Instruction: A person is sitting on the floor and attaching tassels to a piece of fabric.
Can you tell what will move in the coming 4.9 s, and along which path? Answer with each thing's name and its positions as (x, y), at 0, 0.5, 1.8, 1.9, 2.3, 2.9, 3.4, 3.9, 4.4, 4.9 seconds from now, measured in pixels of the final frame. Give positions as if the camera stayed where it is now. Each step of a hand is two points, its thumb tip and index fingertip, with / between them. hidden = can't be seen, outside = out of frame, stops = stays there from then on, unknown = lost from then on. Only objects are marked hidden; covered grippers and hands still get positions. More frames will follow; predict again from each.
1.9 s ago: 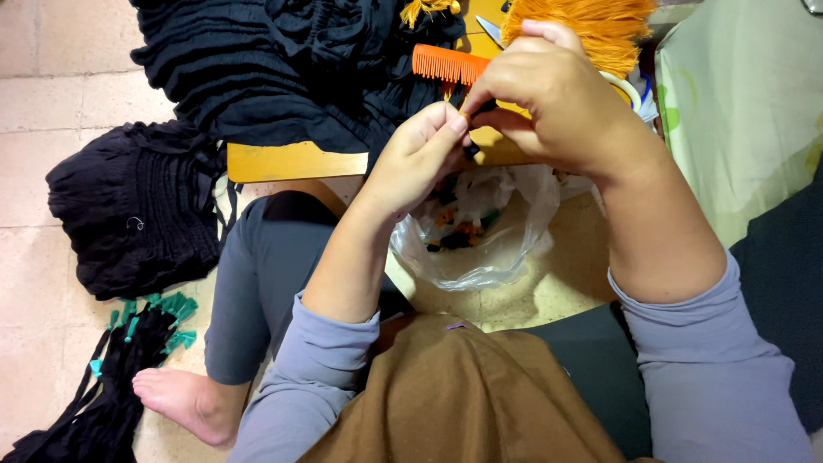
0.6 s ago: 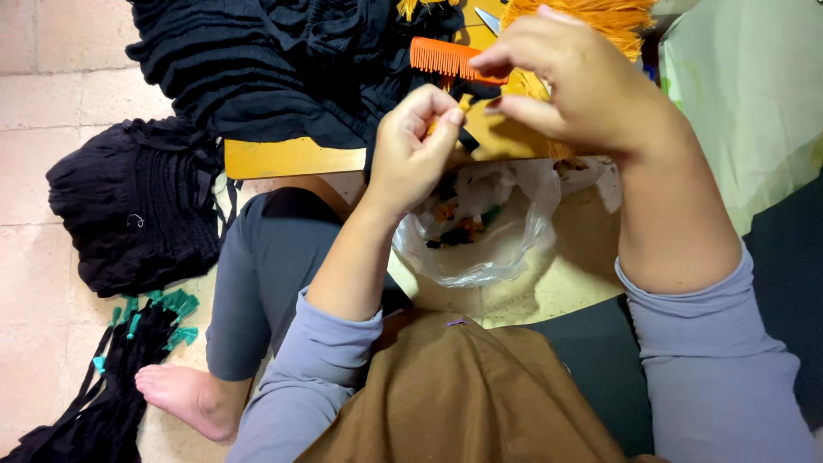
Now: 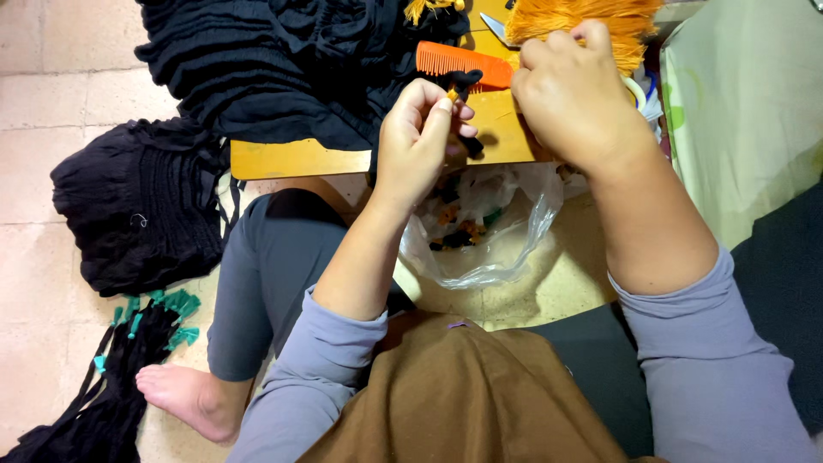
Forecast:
orange thread tassel: (451, 95) (476, 111) (449, 88) (445, 86) (436, 78) (480, 110) (454, 82) (440, 76) (437, 80) (446, 90)
black fabric drawstring: (464, 122) (474, 139) (459, 120) (456, 122) (449, 125) (473, 133) (466, 114) (455, 129) (449, 123) (463, 126)
left hand: (444, 100)/(449, 113) (474, 115)/(469, 129) (442, 87)/(438, 107) (436, 83)/(436, 102) (426, 77)/(424, 97) (468, 112)/(463, 123) (443, 83)/(441, 101) (429, 78)/(429, 98) (428, 80)/(426, 102) (449, 98)/(446, 114)
right hand: (534, 90)/(534, 91) (480, 88)/(480, 93) (443, 103)/(482, 87) (434, 101)/(492, 87) (430, 108)/(463, 88) (475, 84)/(478, 86) (497, 40)/(482, 34) (440, 101)/(449, 98) (445, 96)/(448, 93) (473, 89)/(469, 88)

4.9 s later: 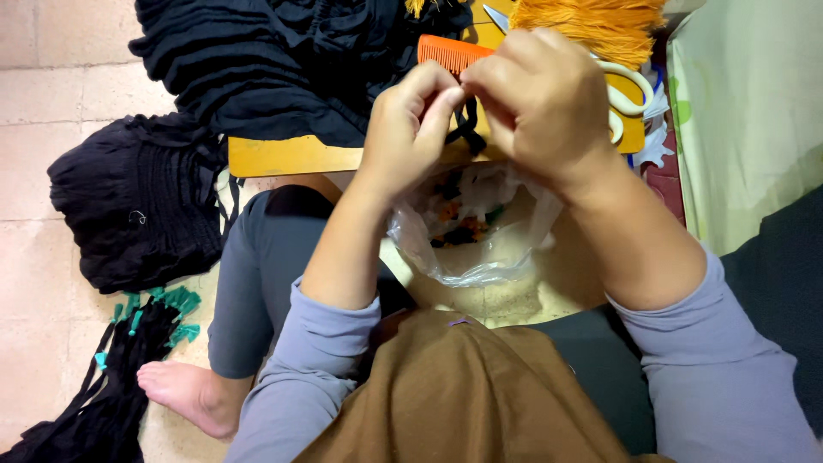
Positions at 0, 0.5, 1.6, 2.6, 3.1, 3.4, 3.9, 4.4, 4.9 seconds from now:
black fabric drawstring: (467, 121) (490, 117) (462, 113) (465, 112) (465, 122) (461, 114) (462, 127) (467, 134) (461, 146)
left hand: (453, 92)/(450, 108) (463, 85)/(466, 107) (420, 81)/(434, 68) (453, 85)/(453, 91) (470, 96)/(449, 97) (441, 83)/(444, 93) (446, 92)/(450, 95) (454, 93)/(445, 99) (456, 95)/(444, 105)
right hand: (478, 82)/(474, 82) (469, 95)/(461, 88) (474, 65)/(478, 65) (479, 64)/(479, 67) (477, 66)/(477, 68) (474, 68)/(471, 70) (460, 92)/(461, 83) (457, 91)/(455, 92) (462, 98)/(466, 98)

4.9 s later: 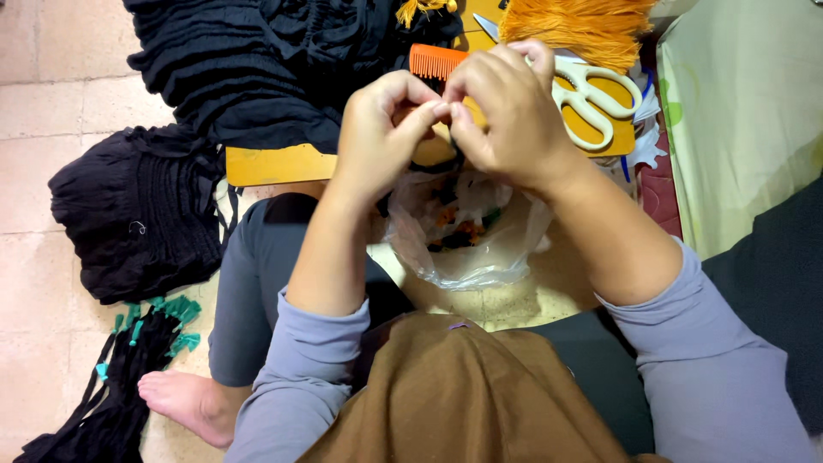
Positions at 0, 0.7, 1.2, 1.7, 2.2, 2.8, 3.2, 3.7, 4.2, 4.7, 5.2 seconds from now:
orange thread tassel: hidden (446, 118) (456, 94) (438, 88) (444, 90) (445, 124) (437, 110) (444, 106) (432, 73) (451, 68) hidden
black fabric drawstring: (454, 152) (457, 140) (460, 123) (454, 132) (448, 143) (438, 146) (438, 142) (447, 142) (453, 125) (463, 135) (459, 138)
left hand: (448, 103)/(437, 113) (446, 98)/(440, 107) (428, 82)/(423, 102) (422, 86)/(416, 102) (447, 110)/(445, 114) (443, 103)/(436, 111) (431, 92)/(436, 98) (433, 95)/(434, 106) (412, 76)/(410, 90) (447, 103)/(424, 93) (447, 71)/(459, 66)
right hand: (454, 106)/(458, 105) (458, 91)/(462, 91) (465, 69)/(473, 74) (469, 84)/(468, 90) (455, 93)/(455, 92) (446, 105)/(451, 100) (443, 93)/(445, 90) (462, 86)/(464, 64) (463, 80)/(472, 87) (447, 109)/(449, 84) (520, 35)/(517, 38)

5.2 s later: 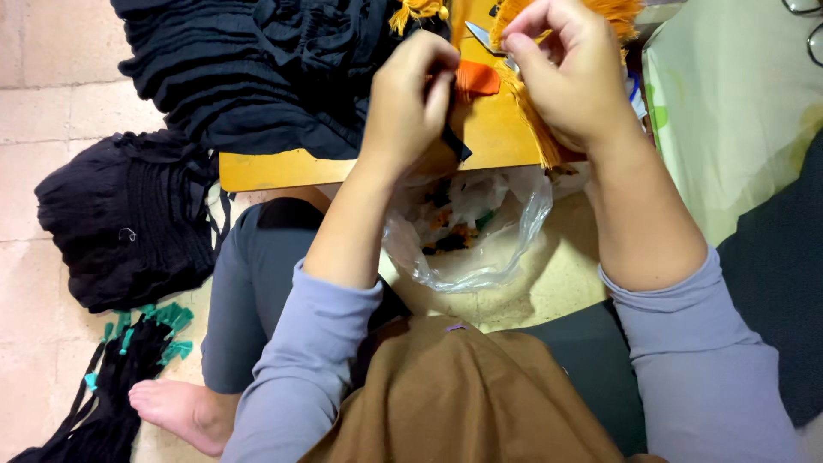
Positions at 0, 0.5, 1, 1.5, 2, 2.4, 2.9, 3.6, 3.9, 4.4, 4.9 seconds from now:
black fabric drawstring: (453, 139) (456, 145) (445, 135) (436, 127) (413, 51) stops
small bundle of orange threads: (532, 118) (532, 118) (512, 107) (521, 51) (475, 53) (479, 68) (467, 64) (445, 65) (441, 71) (410, 73) (413, 73)
left hand: (441, 72)/(452, 67) (448, 67)/(451, 65) (442, 73)/(446, 48) (445, 72)/(450, 58) (484, 102)/(484, 114) (475, 101)/(488, 116) (470, 95)/(469, 116) (459, 90)/(461, 111) (465, 91)/(463, 104) (441, 83)/(445, 95) (449, 90)/(447, 105)
right hand: (511, 37)/(509, 40) (495, 95)/(523, 77) (516, 86)/(534, 86) (535, 63)/(540, 68) (490, 72)/(489, 88) (489, 68)/(487, 82) (480, 88)/(488, 89) (477, 93)/(485, 91) (479, 90)/(485, 91) (483, 91)/(487, 91) (461, 104)/(466, 107)

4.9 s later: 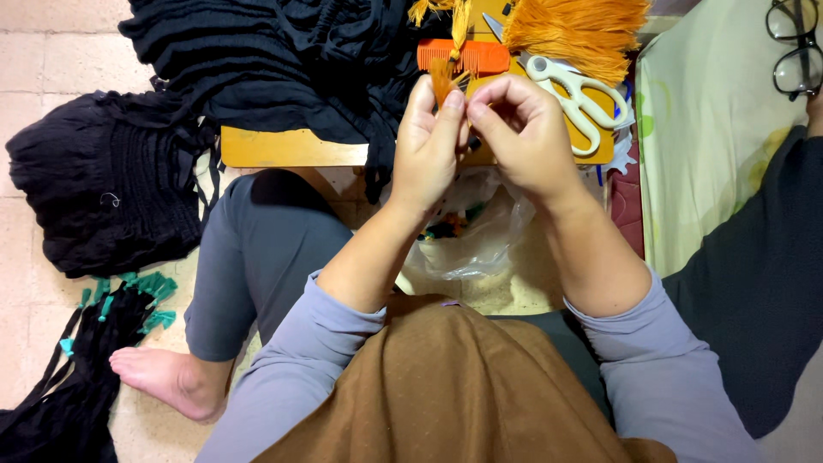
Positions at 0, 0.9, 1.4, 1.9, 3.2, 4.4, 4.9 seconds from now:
small bundle of orange threads: (442, 87) (440, 87) (402, 76) (393, 72) (452, 89) (432, 109) (445, 111)
left hand: (460, 93)/(457, 106) (455, 96)/(456, 108) (417, 83)/(419, 97) (408, 75)/(415, 87) (465, 94)/(460, 106) (387, 63)/(453, 78) (416, 82)/(470, 85)
right hand: (469, 106)/(474, 109) (475, 119)/(477, 118) (529, 97)/(531, 92) (527, 93)/(528, 93) (470, 89)/(476, 94) (508, 85)/(496, 48) (469, 107)/(465, 98)

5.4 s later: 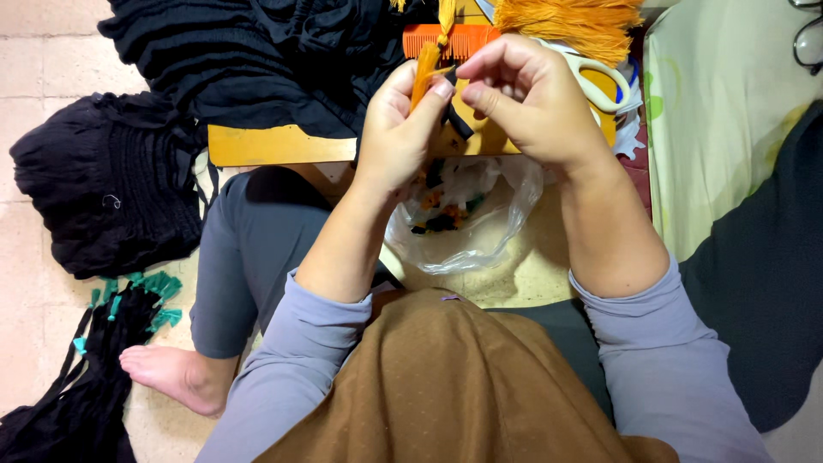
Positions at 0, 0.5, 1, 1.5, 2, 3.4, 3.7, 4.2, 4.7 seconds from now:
small bundle of orange threads: (422, 85) (397, 69) (435, 106) (450, 117) (451, 128) (464, 130) (466, 108) (468, 104) (460, 96)
left hand: (446, 82)/(451, 76) (418, 70)/(409, 82) (391, 54)/(462, 91) (427, 68)/(479, 104) (448, 92)/(467, 101) (449, 150)/(490, 137) (458, 120)/(471, 146) (464, 113)/(469, 145) (454, 99)/(464, 131)
right hand: (461, 91)/(460, 77) (479, 99)/(477, 105) (455, 117)/(448, 129) (485, 87)/(473, 80) (461, 85)/(457, 80) (474, 85)/(468, 73) (488, 70)/(475, 68) (465, 97)/(456, 77) (454, 98)/(452, 75)

